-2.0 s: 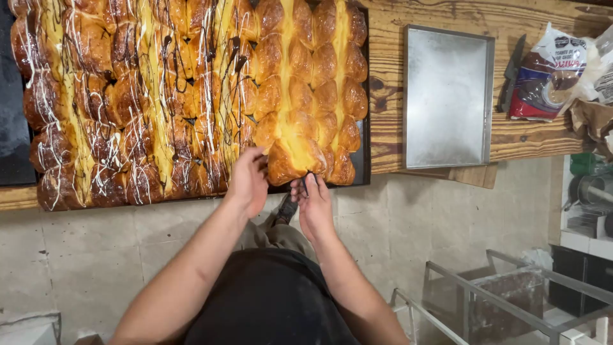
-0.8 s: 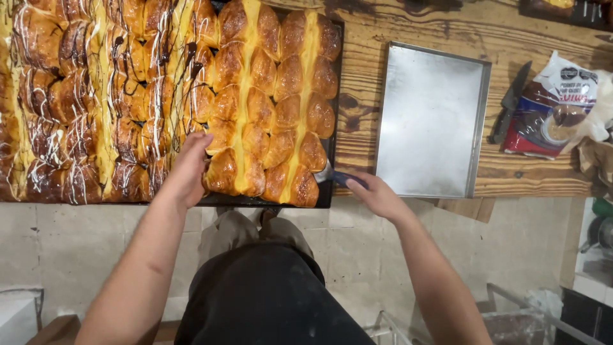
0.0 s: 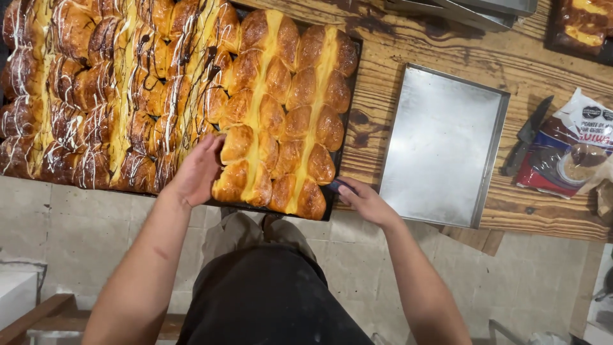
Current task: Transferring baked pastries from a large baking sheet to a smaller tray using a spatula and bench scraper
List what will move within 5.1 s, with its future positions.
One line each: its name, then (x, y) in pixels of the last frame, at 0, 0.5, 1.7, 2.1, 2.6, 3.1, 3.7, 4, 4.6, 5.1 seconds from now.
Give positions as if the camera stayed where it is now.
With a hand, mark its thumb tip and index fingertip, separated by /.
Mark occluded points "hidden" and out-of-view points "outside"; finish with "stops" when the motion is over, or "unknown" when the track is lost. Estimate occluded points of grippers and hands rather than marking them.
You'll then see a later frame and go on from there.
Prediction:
metal spatula with blue handle: (334, 186) (336, 186) (334, 189) (303, 193) (285, 205) (398, 215) (492, 184) (511, 181) (529, 126) (529, 130)
pair of custard pastries: (248, 168) (248, 170) (252, 189) (234, 153) (213, 152) (319, 164) (440, 166) (448, 162) (429, 166) (418, 174)
pair of custard pastries: (302, 178) (306, 178) (311, 179) (290, 178) (274, 184) (385, 188) (471, 175) (481, 164) (474, 162) (474, 162)
left hand: (210, 131)/(224, 136) (210, 137)/(234, 143) (212, 173)/(242, 165) (203, 112)/(234, 118) (187, 109)/(216, 116) (280, 128)/(294, 123) (437, 139)/(436, 140) (442, 138)/(441, 137) (423, 150)/(421, 146) (401, 164)/(405, 153)
right hand: (341, 188)/(331, 183) (339, 185)/(335, 193) (334, 193)/(328, 197) (303, 200)/(301, 190) (284, 212)/(279, 203) (405, 220)/(398, 207) (504, 186)/(492, 182) (529, 190)/(525, 192) (531, 149)/(534, 143) (441, 137)/(425, 129)

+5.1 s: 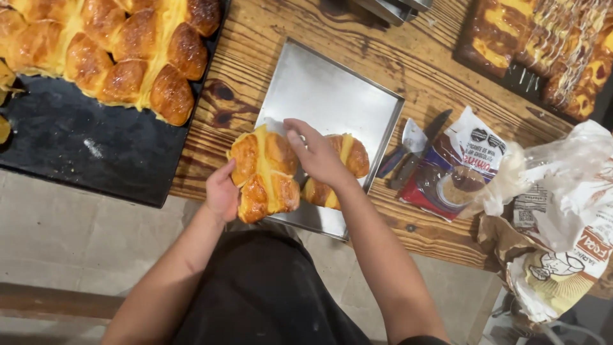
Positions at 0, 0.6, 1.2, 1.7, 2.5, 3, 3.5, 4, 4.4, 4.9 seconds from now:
pair of custard pastries: (264, 173) (277, 164) (278, 168) (279, 167) (276, 163) (270, 171) (276, 173) (280, 168) stops
pair of custard pastries: (340, 168) (329, 190) (339, 178) stops
left hand: (239, 158)/(261, 146) (272, 141)/(288, 145) (288, 176)/(280, 168) (272, 180)/(271, 171) (278, 178)/(268, 159) (280, 179)/(257, 163) (271, 195)/(272, 170) (268, 193)/(280, 169) (262, 200)/(272, 174) (277, 209)/(257, 176)
right hand: (291, 133)/(283, 122) (313, 170)/(321, 169) (282, 158)/(278, 134) (276, 141)/(283, 136) (284, 201)/(288, 195) (286, 194)/(292, 189) (289, 162)/(311, 164) (303, 155)/(320, 144) (306, 152)/(319, 140) (299, 169)/(313, 155)

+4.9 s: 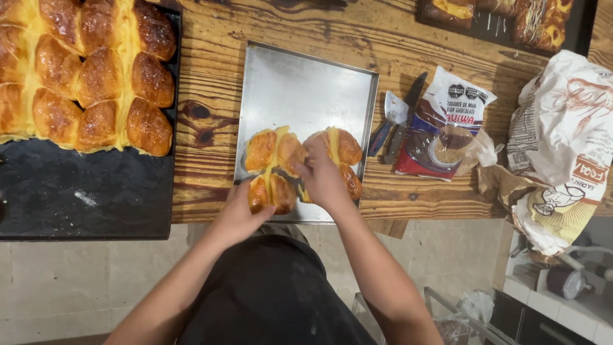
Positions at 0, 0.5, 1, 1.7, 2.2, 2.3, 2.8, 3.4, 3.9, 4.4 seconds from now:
pair of custard pastries: (340, 163) (336, 170) (336, 176) (331, 176) (334, 181) stops
left hand: (279, 209)/(252, 182) (348, 142)/(338, 123) (364, 164)/(347, 156) (355, 142)/(343, 146) (369, 155)/(356, 144) (339, 151)/(326, 137) (338, 159)/(340, 141) (338, 158)/(334, 146) (316, 221)/(303, 202) (328, 164)/(322, 143)
right hand: (291, 166)/(301, 148) (343, 193)/(360, 177) (333, 192)/(348, 188) (335, 204)/(336, 190) (360, 172)/(369, 165) (356, 164)/(365, 148) (344, 175)/(361, 164) (335, 162)/(339, 136) (314, 163)/(319, 145) (353, 150)/(354, 139)

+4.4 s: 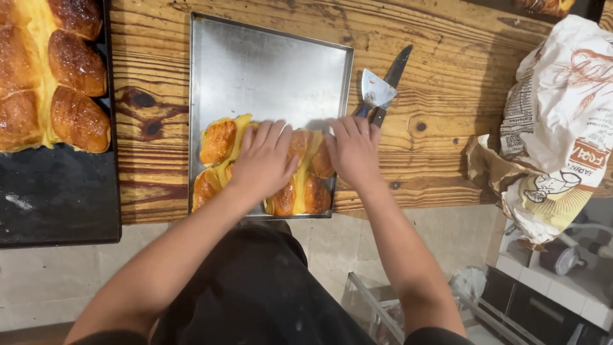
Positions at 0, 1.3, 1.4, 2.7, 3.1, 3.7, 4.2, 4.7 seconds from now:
metal spatula with blue handle: (373, 97) (373, 97) (373, 97) (367, 95) (365, 116) (55, 185) (26, 165) (37, 164)
pair of custard pastries: (222, 163) (230, 171) (231, 174) (225, 172) stops
left hand: (297, 156)/(291, 132) (244, 145)/(226, 130) (247, 149)/(233, 135) (24, 246)/(30, 234) outside outside outside outside
right hand: (326, 138)/(328, 126) (326, 159)/(324, 144) (323, 160)/(319, 143) (348, 117)/(370, 123) (366, 142)/(364, 155) (89, 204)/(91, 198) (56, 157)/(54, 162) (66, 158)/(64, 163)

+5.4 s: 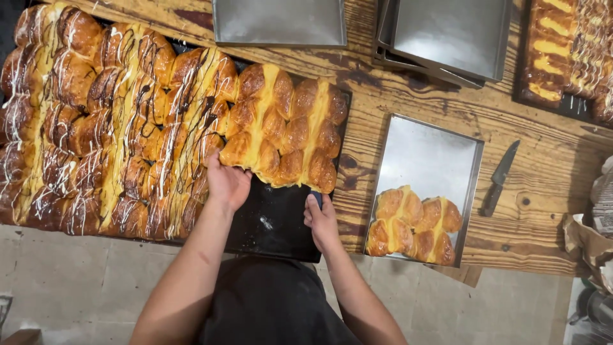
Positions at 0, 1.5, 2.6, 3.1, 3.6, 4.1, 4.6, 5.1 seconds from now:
metal spatula with blue handle: (316, 197) (351, 181) (275, 223) (362, 182) (351, 136) (340, 153) (249, 108) (280, 106)
pair of custard pastries: (255, 137) (281, 149) (251, 155) (236, 152) stops
pair of custard pastries: (308, 153) (337, 148) (287, 182) (287, 168) (290, 163) (284, 186) stops
single custard pastry: (320, 102) (324, 100) (311, 130) (311, 131) (315, 121) (310, 118) (310, 111) (309, 104)
left hand: (215, 148)/(235, 140) (250, 145)/(272, 127) (259, 138)/(248, 132) (319, 209)/(326, 192) (312, 208)/(313, 196) (227, 179)/(194, 154) (236, 184)/(210, 167) (231, 172)/(208, 150)
right hand: (310, 195)/(311, 199) (358, 172)/(350, 179) (274, 236)/(273, 227) (359, 209)/(369, 193) (352, 161)/(359, 145) (342, 181)/(350, 161) (266, 136)/(264, 116) (291, 128)/(292, 110)

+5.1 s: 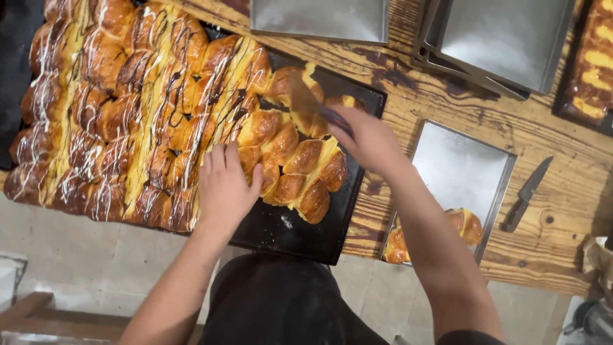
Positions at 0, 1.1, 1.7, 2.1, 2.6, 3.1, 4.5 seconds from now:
metal spatula with blue handle: (316, 106) (382, 183) (380, 188) (365, 177) (326, 156) (320, 156) (384, 156)
pair of custard pastries: (265, 149) (276, 154) (275, 157) (276, 167) (259, 179) (201, 213) (452, 184)
single custard pastry: (345, 104) (347, 120) stops
left hand: (260, 170)/(238, 146) (280, 140)/(267, 120) (310, 124)/(284, 127) (308, 139)/(300, 139) (275, 173)/(255, 151) (158, 218)/(171, 188) (470, 170)/(470, 151)
right hand: (327, 131)/(328, 111) (383, 211)/(387, 195) (379, 214)/(384, 199) (367, 204)/(370, 185) (330, 181)/(334, 163) (327, 181)/(331, 162) (477, 198)/(463, 186)

